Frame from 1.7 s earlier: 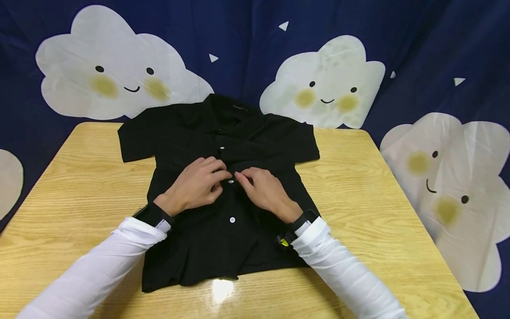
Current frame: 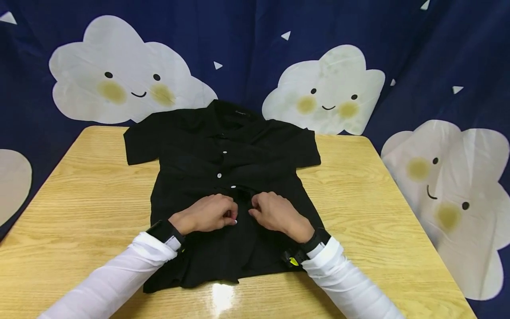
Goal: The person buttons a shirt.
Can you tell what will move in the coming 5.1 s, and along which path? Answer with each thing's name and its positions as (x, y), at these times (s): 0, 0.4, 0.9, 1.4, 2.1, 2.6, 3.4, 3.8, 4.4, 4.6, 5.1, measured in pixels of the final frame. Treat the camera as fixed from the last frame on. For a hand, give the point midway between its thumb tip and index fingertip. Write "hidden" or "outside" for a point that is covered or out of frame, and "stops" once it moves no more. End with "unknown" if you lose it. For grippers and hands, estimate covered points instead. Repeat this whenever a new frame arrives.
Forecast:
left hand: (237, 222) (239, 204) (239, 203) (239, 198) (237, 184) (237, 179) (233, 194) (234, 192) (226, 201) (215, 187) (205, 187)
right hand: (255, 213) (244, 203) (242, 202) (242, 199) (241, 193) (240, 193) (240, 192) (241, 192) (233, 212) (245, 193) (247, 183)

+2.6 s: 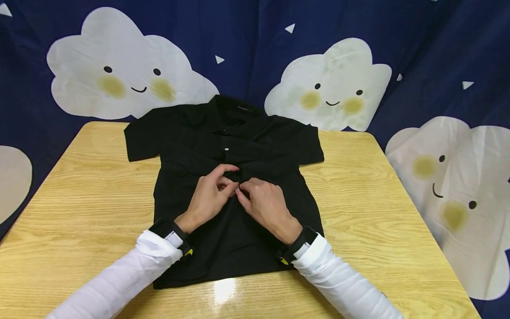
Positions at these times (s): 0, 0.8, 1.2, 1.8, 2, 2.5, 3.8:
left hand: (239, 177) (235, 193) (236, 191) (228, 199) (217, 185) (206, 185) (224, 124)
right hand: (242, 192) (242, 191) (244, 191) (235, 210) (248, 191) (250, 181) (256, 123)

